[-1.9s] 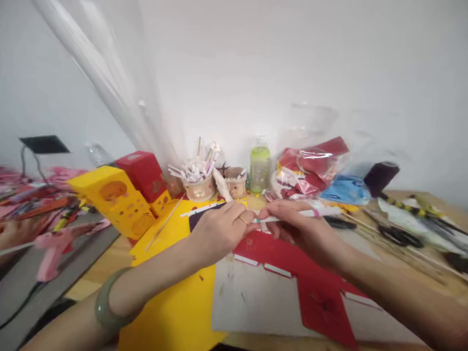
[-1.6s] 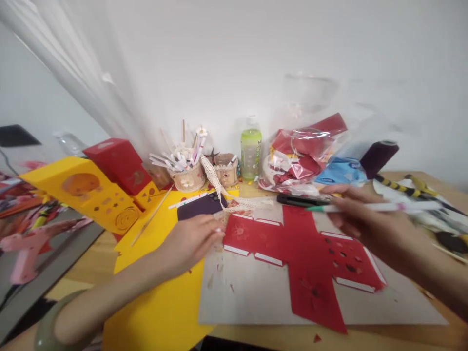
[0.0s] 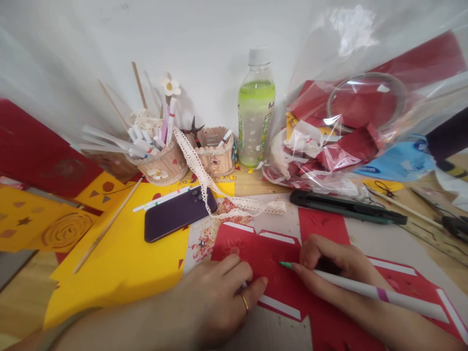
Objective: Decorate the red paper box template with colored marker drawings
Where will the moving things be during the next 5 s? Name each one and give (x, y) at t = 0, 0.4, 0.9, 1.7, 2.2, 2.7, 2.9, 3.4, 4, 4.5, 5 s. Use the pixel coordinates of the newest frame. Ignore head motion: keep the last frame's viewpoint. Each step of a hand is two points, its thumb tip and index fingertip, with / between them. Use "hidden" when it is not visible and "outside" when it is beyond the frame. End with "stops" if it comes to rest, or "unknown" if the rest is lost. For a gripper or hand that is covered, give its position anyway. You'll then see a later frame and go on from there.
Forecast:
white marker with green tip: (358, 286) (361, 288) (362, 289) (367, 292) (358, 289) (358, 290) (356, 290) (357, 292) (356, 292) (361, 293) (364, 291)
right hand: (293, 263)/(312, 280) (293, 263)/(313, 278) (296, 265)/(317, 283) (296, 267)/(321, 286) (291, 263)/(306, 280) (291, 265)/(306, 280) (291, 267)/(307, 284) (288, 267)/(307, 286) (291, 270)/(308, 288) (290, 271)/(309, 289) (292, 269)/(316, 287)

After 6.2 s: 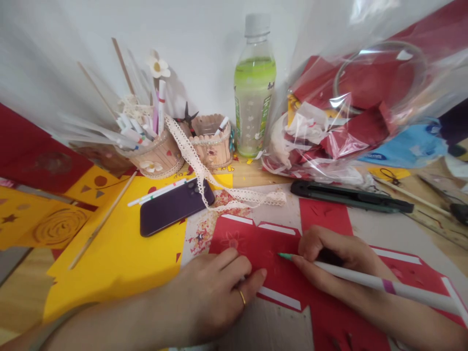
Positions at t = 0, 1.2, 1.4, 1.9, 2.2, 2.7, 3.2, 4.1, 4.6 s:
white marker with green tip: (366, 280) (373, 282) (385, 265) (422, 271) (366, 275) (359, 277) (353, 276) (355, 274) (358, 273)
left hand: (246, 282)/(263, 273) (246, 280)/(264, 271) (243, 280)/(262, 272) (222, 239)/(234, 253) (217, 225)/(230, 230) stops
right hand: (294, 257)/(314, 272) (296, 259)/(321, 277) (302, 240)/(326, 260) (321, 239)/(346, 249) (298, 255)/(322, 267) (295, 259)/(319, 270) (293, 260)/(317, 272) (293, 255)/(315, 269) (294, 253)/(317, 266)

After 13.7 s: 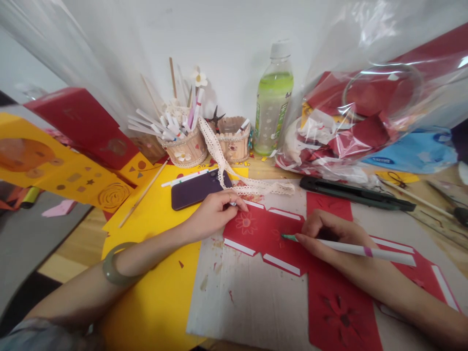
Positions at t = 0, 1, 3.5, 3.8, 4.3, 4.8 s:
white marker with green tip: (349, 248) (354, 248) (416, 207) (418, 219) (349, 244) (344, 241)
right hand: (296, 232)/(313, 244) (299, 232)/(317, 245) (376, 181)/(375, 192) (361, 196)/(363, 208) (298, 226)/(314, 236) (296, 222)/(304, 234)

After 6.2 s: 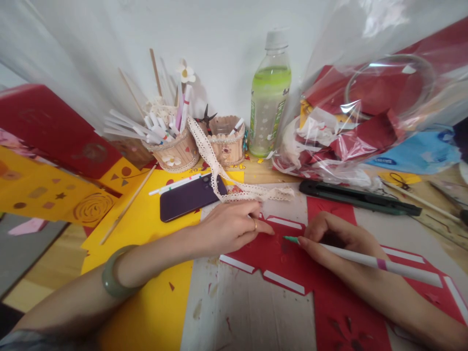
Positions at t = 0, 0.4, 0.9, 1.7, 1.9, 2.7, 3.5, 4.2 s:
white marker with green tip: (361, 258) (352, 257) (351, 258) (356, 258) (363, 256) (354, 261) (354, 265) (363, 265)
right hand: (300, 235)/(313, 247) (296, 235)/(308, 247) (295, 240)/(308, 249) (295, 237)/(310, 249) (298, 233)/(313, 245) (295, 240)/(305, 250) (293, 245)/(305, 256) (298, 243)/(313, 254)

